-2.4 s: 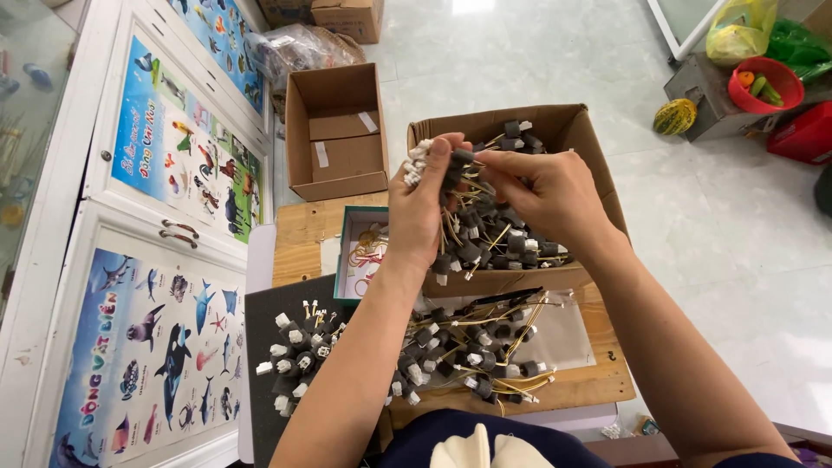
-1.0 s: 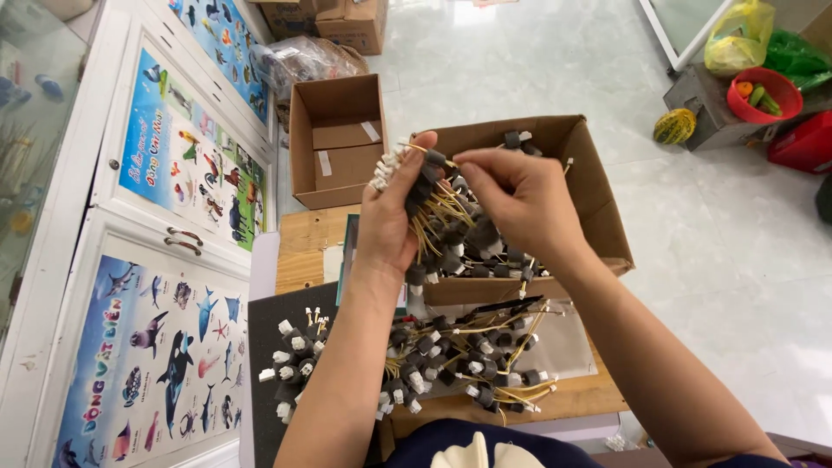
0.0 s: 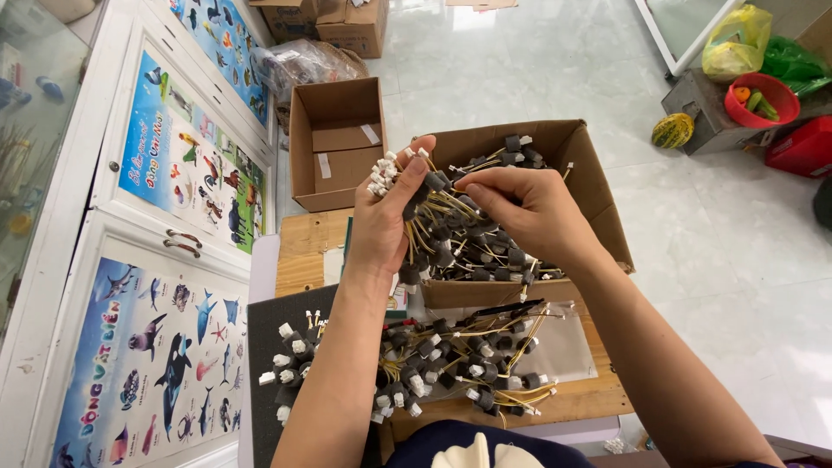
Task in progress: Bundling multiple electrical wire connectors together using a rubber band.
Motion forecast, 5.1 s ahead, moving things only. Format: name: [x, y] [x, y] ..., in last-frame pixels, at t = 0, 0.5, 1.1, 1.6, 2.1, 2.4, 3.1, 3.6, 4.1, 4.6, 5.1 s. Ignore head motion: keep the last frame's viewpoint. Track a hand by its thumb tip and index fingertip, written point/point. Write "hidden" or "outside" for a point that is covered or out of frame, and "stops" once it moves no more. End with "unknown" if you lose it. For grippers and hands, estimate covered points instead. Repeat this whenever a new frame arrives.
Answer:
bundle of yellow wire connectors: [426, 211] [381, 190] [425, 222] [413, 214] [454, 231] [460, 249] [442, 246] [448, 243] [441, 247] [448, 253] [500, 220]
left hand: [422, 163]/[430, 142] [337, 147]/[352, 146] [433, 173]/[439, 174] [403, 166]/[408, 180] [464, 172]/[471, 181] [486, 201]/[486, 175] [462, 177]/[471, 160] [451, 173]/[464, 165] [447, 179]/[457, 180] [455, 182]/[466, 185] [362, 264]/[367, 263]
right hand: [471, 191]/[463, 185] [466, 203]/[453, 177] [456, 204]/[453, 193] [471, 223]/[468, 206] [443, 265]/[431, 220] [440, 277]/[426, 268] [455, 248]/[438, 260] [463, 247]/[452, 259] [440, 258]/[422, 250] [466, 250]/[453, 276] [519, 220]/[505, 242]

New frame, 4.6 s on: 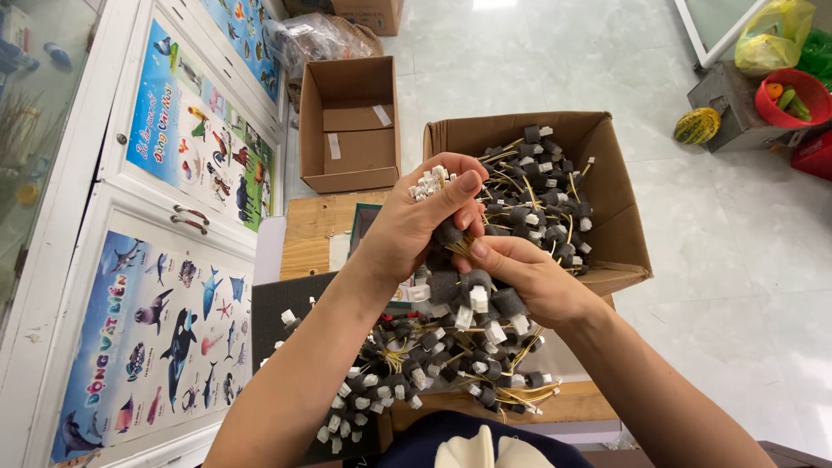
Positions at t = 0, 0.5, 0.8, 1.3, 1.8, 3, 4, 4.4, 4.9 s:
bundle of yellow wire connectors: [459, 250] [514, 216] [507, 229] [507, 238] [491, 246] [457, 323] [508, 293] [493, 283] [492, 226]
thin rubber band: hidden hidden hidden hidden [418, 224] [435, 249] hidden hidden [454, 239]
left hand: [471, 176]/[482, 179] [369, 252]/[374, 252] [370, 269]/[378, 269] [371, 269]/[378, 270] [423, 235]/[420, 216] [483, 225]/[490, 217] [455, 298]/[471, 287] [466, 296]/[469, 290] [398, 252]/[391, 259]
right hand: [477, 246]/[463, 272] [535, 217]/[518, 239] [521, 225]/[506, 248] [522, 235]/[511, 259] [507, 241]/[499, 270] [472, 330]/[480, 333] [522, 289]/[523, 318] [506, 279]/[506, 306] [507, 221]/[496, 244]

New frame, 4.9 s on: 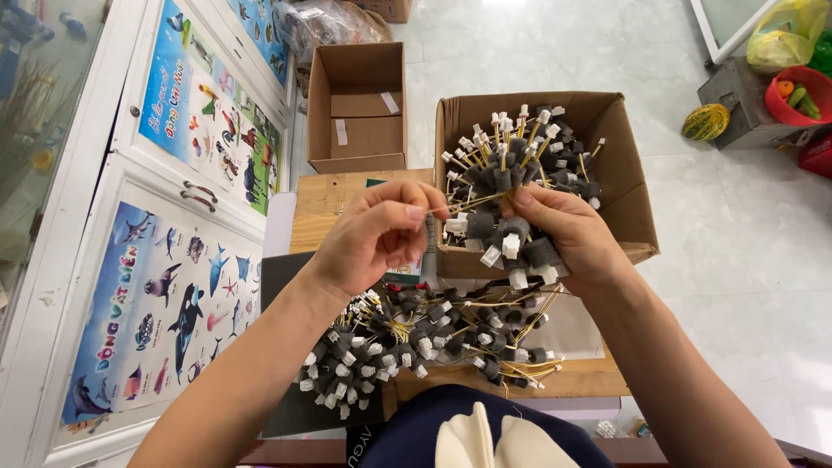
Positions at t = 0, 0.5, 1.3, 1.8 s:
bundle of yellow wire connectors: [507, 198] [521, 162] [484, 213] [480, 231]
left hand: [418, 213]/[410, 220] [449, 190]/[451, 159] [428, 177]/[382, 134] [448, 186]/[411, 120]
right hand: [522, 193]/[510, 216] [503, 208]/[488, 196] [504, 216]/[482, 226] [489, 219]/[482, 250]

